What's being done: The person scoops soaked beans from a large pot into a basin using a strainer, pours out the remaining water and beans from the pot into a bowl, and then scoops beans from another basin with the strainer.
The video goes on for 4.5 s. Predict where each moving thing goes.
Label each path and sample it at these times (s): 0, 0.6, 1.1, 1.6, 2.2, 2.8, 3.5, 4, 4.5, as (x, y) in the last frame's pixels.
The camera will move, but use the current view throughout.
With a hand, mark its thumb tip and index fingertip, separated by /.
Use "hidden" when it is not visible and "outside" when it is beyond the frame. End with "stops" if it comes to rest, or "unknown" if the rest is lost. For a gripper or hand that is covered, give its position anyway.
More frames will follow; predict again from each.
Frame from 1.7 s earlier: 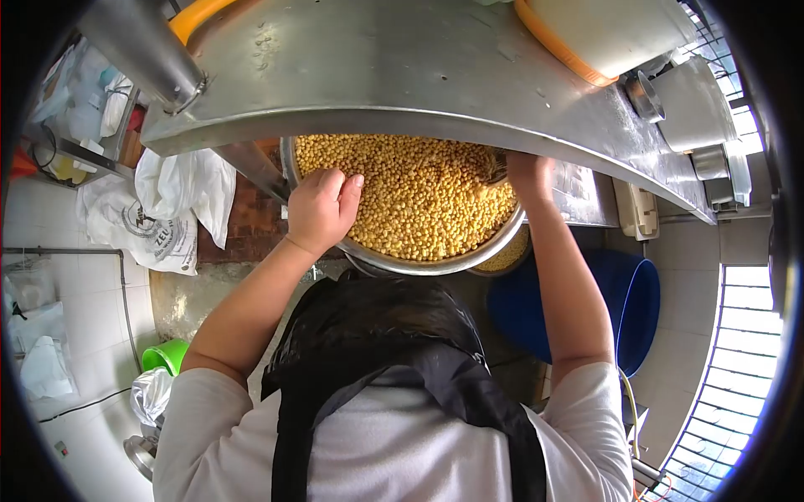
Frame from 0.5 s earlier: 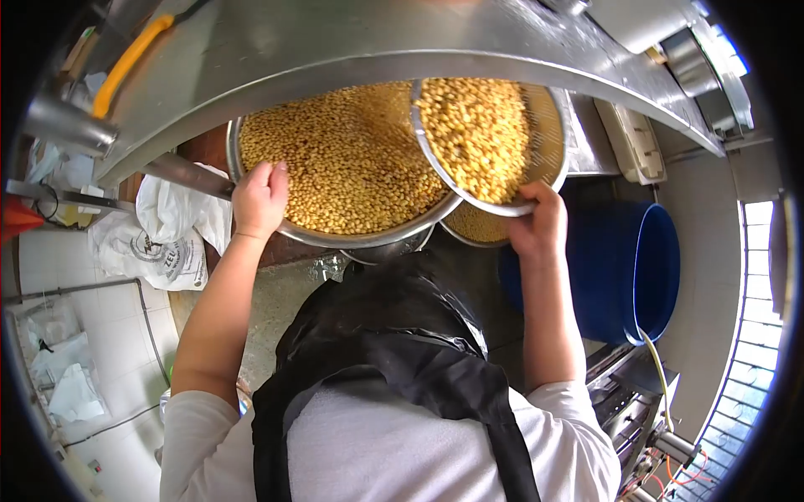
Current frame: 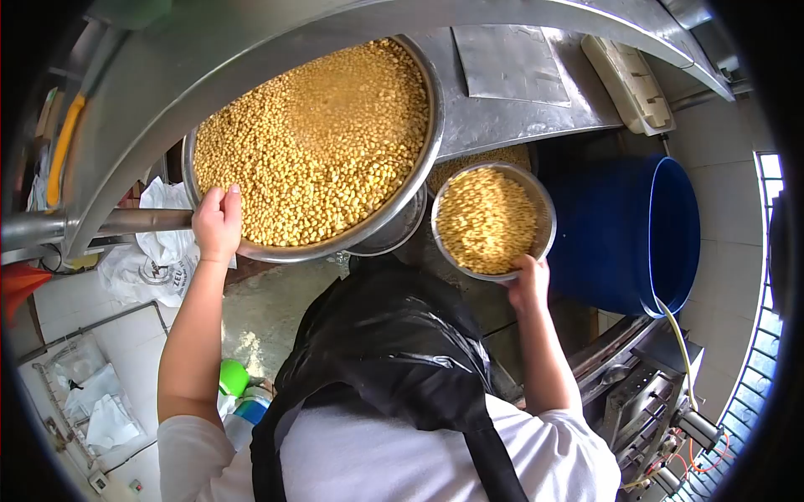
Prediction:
round metal strainer bowl: (494, 220) (415, 195) (420, 192) (456, 230) (423, 78) (373, 106) (318, 122) (439, 130) (506, 223)
right hand: (515, 262)/(521, 241) (392, 204)/(387, 185) (403, 193)/(412, 165) (478, 262)/(478, 253) (470, 92)/(495, 54) (380, 109)/(383, 89) (359, 140)/(357, 138) (480, 198)/(478, 180) (522, 273)/(528, 255)

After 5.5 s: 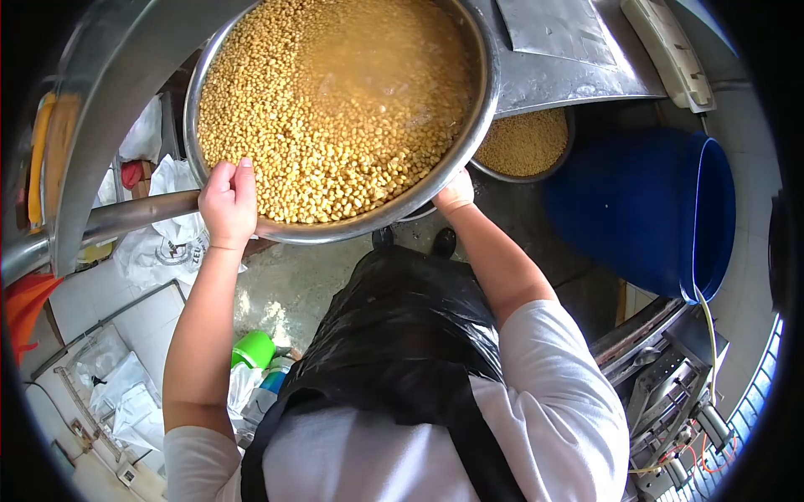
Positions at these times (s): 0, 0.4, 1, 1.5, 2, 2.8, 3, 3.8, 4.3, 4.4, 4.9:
round metal strainer bowl: (468, 190) (442, 190) (578, 140) (374, 13) (379, 69) (339, 88) (377, 81) (541, 204) hidden hidden hidden
right hand: (428, 177)/(422, 154) (458, 185)/(476, 162) (612, 211)/(609, 185) (403, 19)/outside (402, 73)/(405, 67) (400, 125)/(398, 111) (446, 133)/(437, 122) (559, 257)/(562, 235) (436, 179)/(456, 150) (435, 178)/(445, 148) (429, 170)/(433, 145)

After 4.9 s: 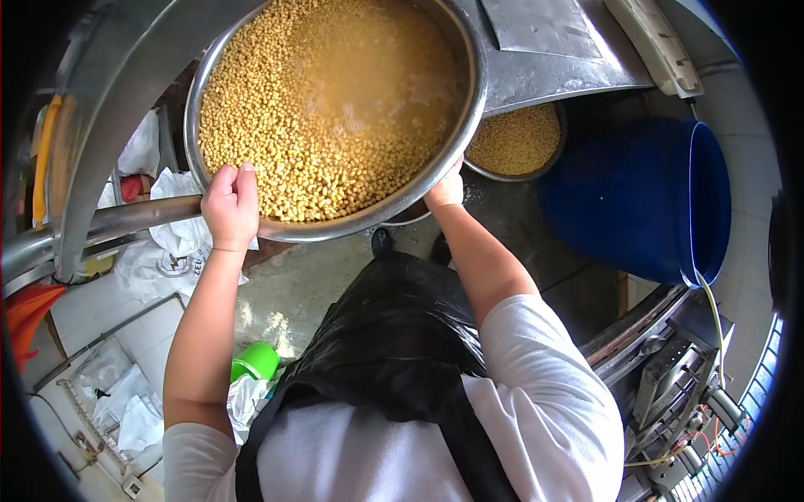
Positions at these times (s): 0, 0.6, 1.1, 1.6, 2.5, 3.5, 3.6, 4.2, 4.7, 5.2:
round metal strainer bowl: hidden (529, 204) (431, 52) (388, 45) (331, 87) (548, 186) (530, 190) hidden hidden (425, 201)
right hand: (425, 171)/(428, 146) (544, 250)/(543, 238) (494, 76)/(502, 48) (382, 43)/outside (376, 109)/(373, 103) (582, 247)/(581, 218) (558, 246)/(558, 222) (448, 170)/(472, 144) (425, 175)/(420, 148) (438, 193)/(449, 179)

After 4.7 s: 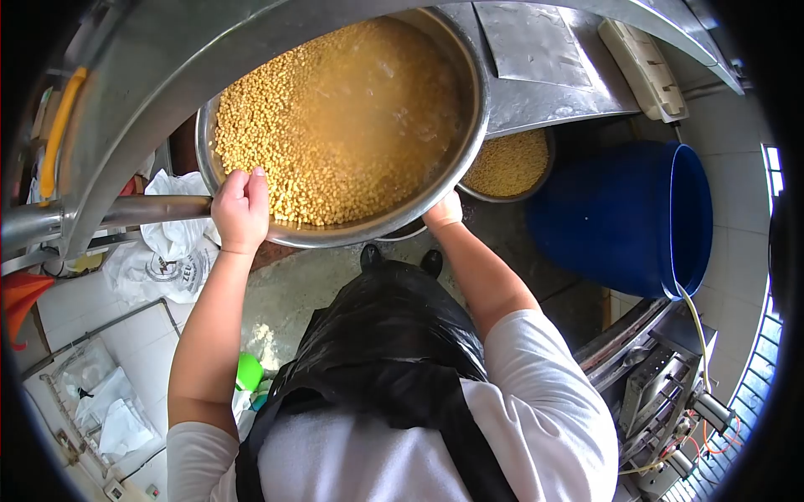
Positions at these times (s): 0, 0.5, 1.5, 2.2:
round metal strainer bowl: hidden (420, 218) (550, 113) (521, 85)
right hand: (422, 193)/(419, 167) (433, 211)/(444, 198) (563, 157)/(559, 145) (512, 203)/(508, 209)

